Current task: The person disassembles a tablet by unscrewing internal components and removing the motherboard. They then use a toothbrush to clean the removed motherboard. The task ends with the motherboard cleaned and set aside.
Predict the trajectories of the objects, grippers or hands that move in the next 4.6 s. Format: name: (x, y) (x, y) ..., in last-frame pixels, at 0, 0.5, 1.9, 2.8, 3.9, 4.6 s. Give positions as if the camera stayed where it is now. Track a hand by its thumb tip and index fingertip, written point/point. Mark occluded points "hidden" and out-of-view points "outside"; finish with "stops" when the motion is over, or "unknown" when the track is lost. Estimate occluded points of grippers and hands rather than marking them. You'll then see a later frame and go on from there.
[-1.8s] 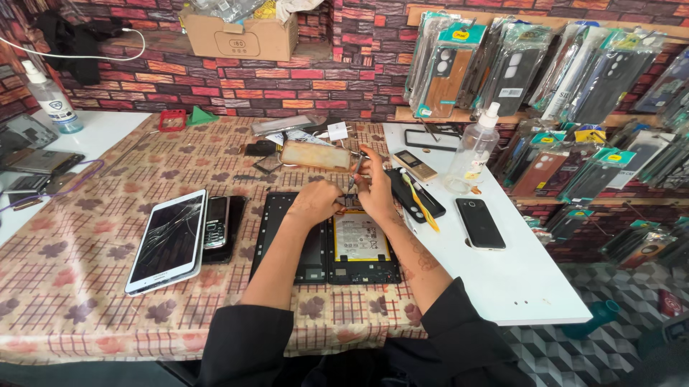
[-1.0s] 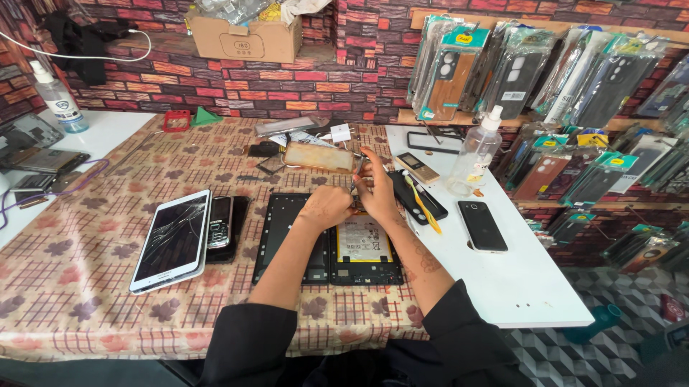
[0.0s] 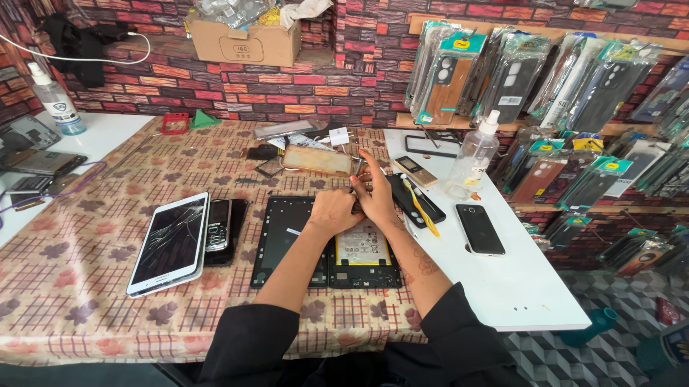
silver precision screwdriver: (357, 175) (357, 176) (361, 175) (361, 176) (359, 173) (371, 171)
left hand: (361, 215)/(348, 209) (358, 215)/(347, 206) (342, 209)/(340, 200) (344, 214)/(340, 201) (344, 216)/(341, 196) (344, 214)/(346, 192)
right hand: (349, 178)/(360, 150) (349, 177)/(360, 150) (362, 185)/(369, 152) (361, 184)/(368, 151) (360, 183)/(365, 151) (369, 176)/(385, 150)

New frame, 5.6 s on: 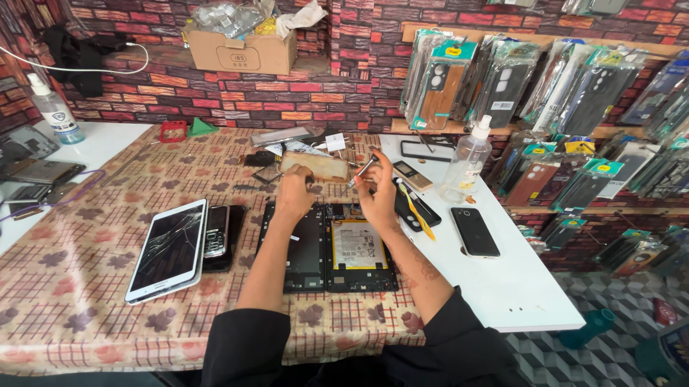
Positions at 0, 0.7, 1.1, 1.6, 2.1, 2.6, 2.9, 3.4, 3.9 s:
silver precision screwdriver: (362, 172) (343, 186) (333, 193) (332, 200) (358, 187) (374, 197) (363, 190) (358, 199) (357, 198)
small metal shield plate: (309, 180) (316, 193) (322, 200) (322, 200) (326, 190) (314, 187) hidden hidden hidden
left hand: (307, 193)/(309, 183) (311, 193)/(317, 185) (311, 204)/(316, 197) (308, 210)/(316, 198) (320, 184)/(321, 179) (334, 196)/(322, 182) (324, 217)/(321, 191) (311, 217)/(306, 201) (312, 217)/(307, 200)
right hand: (355, 176)/(375, 151) (337, 189)/(335, 169) (334, 205)/(329, 187) (329, 206)/(327, 192) (341, 190)/(347, 175) (385, 167)/(389, 163) (368, 176)/(377, 172) (365, 192)/(378, 181) (365, 194)/(377, 182)

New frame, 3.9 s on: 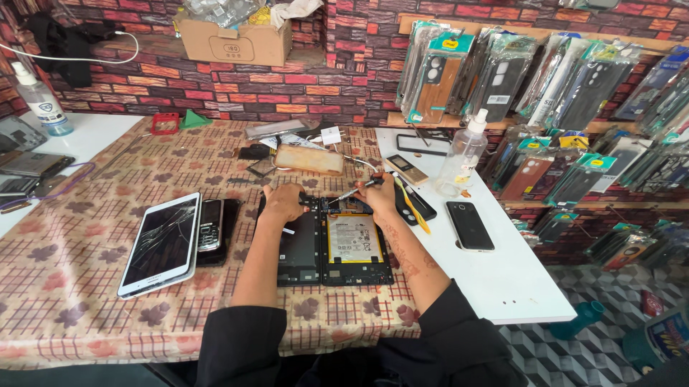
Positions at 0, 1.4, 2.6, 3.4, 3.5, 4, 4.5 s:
silver precision screwdriver: (353, 191) (361, 183) (360, 161) (346, 197) stops
blue tablet motherboard: (346, 205) (345, 203) (345, 202) (322, 206) stops
left hand: (307, 211)/(302, 194) (316, 204)/(324, 196) (332, 196)/(325, 189) (332, 203)/(328, 194) stops
right hand: (361, 188)/(373, 175) (364, 174)/(379, 166) (364, 166)/(368, 160) (340, 206)/(339, 191) (339, 206)/(338, 190) (350, 201)/(346, 189) (350, 204)/(342, 190)

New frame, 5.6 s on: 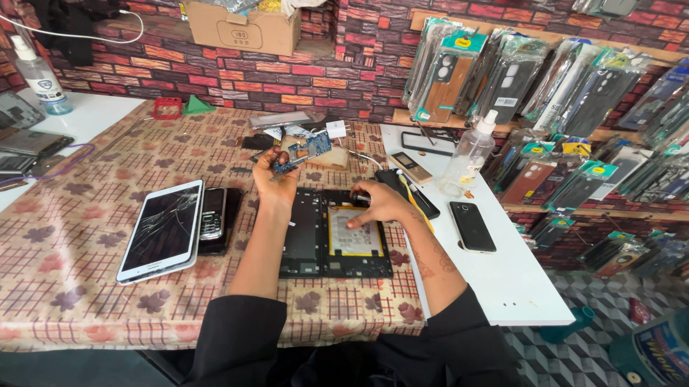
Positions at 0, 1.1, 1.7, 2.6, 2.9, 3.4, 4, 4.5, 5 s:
silver precision screwdriver: (361, 197) (387, 182) (369, 194) (412, 160) (411, 164) (400, 203) (393, 213) stops
blue tablet motherboard: (303, 152) (371, 203) (399, 227) (399, 228) (401, 228) (400, 238) stops
black tablet back cover: (291, 232) (291, 232) (291, 232) (291, 232) (291, 232) (291, 232) (273, 231) stops
left hand: (274, 153)/(275, 152) (344, 181)/(349, 184) (366, 187)/(363, 189) (377, 217)/(386, 197) (367, 220)/(388, 207) (352, 226)/(340, 189) (341, 229)/(326, 194) (331, 224)/(314, 182) (314, 223)/(309, 177)
right hand: (350, 230)/(352, 197) (377, 201)/(366, 188) (410, 227)/(419, 223) (420, 150)/(416, 167) (416, 154)/(415, 156) (402, 198)/(410, 182) (394, 212)/(400, 193) stops

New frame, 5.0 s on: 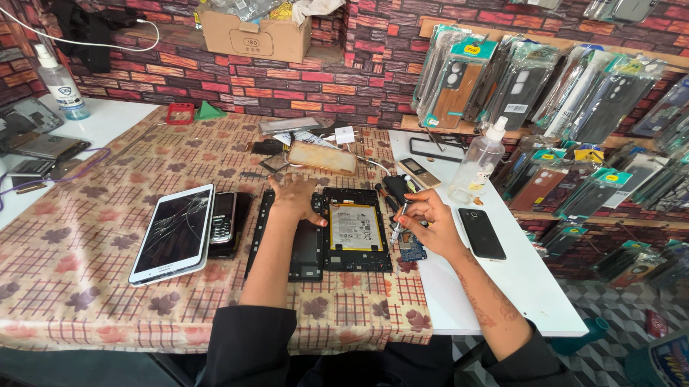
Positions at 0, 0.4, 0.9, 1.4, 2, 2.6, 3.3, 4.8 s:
silver precision screwdriver: (401, 219) (396, 216) (395, 217) (394, 220) (394, 218) (392, 216) (395, 216) (415, 212)
left hand: (323, 228)/(318, 182) (315, 232)/(308, 187) (314, 231)/(317, 189) (316, 231)/(320, 177) (320, 224)/(316, 168) (316, 221)/(323, 172) (374, 260)/(381, 208) (385, 258)/(386, 251)
right hand: (401, 217)/(408, 198) (392, 225)/(398, 201) (395, 226)/(400, 205) (395, 225)/(400, 204) (392, 226)/(399, 199) (392, 225)/(396, 200) (395, 225)/(398, 199) (424, 206)/(436, 180)

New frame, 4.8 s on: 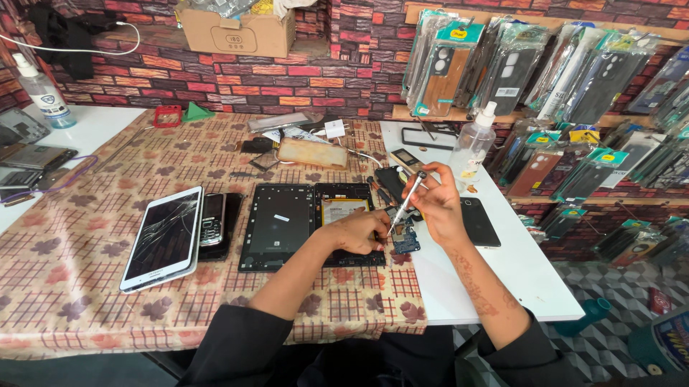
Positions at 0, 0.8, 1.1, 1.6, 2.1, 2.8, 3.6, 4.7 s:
silver precision screwdriver: (405, 204) (386, 232) (386, 233) (385, 234) (385, 232) (381, 233) (379, 232) (380, 228)
left hand: (379, 252)/(380, 245) (365, 246)/(384, 243) (368, 246)/(387, 235) (373, 246)/(381, 229) (346, 216)/(350, 211) (290, 214)/(290, 208) (370, 260)/(374, 225) (367, 261)/(373, 247)
right hand: (413, 198)/(424, 170) (391, 231)/(393, 210) (392, 231)/(392, 209) (392, 232)/(391, 212) (393, 237)/(389, 213) (383, 234)/(383, 208) (378, 228)/(379, 203) (381, 226)/(384, 197)

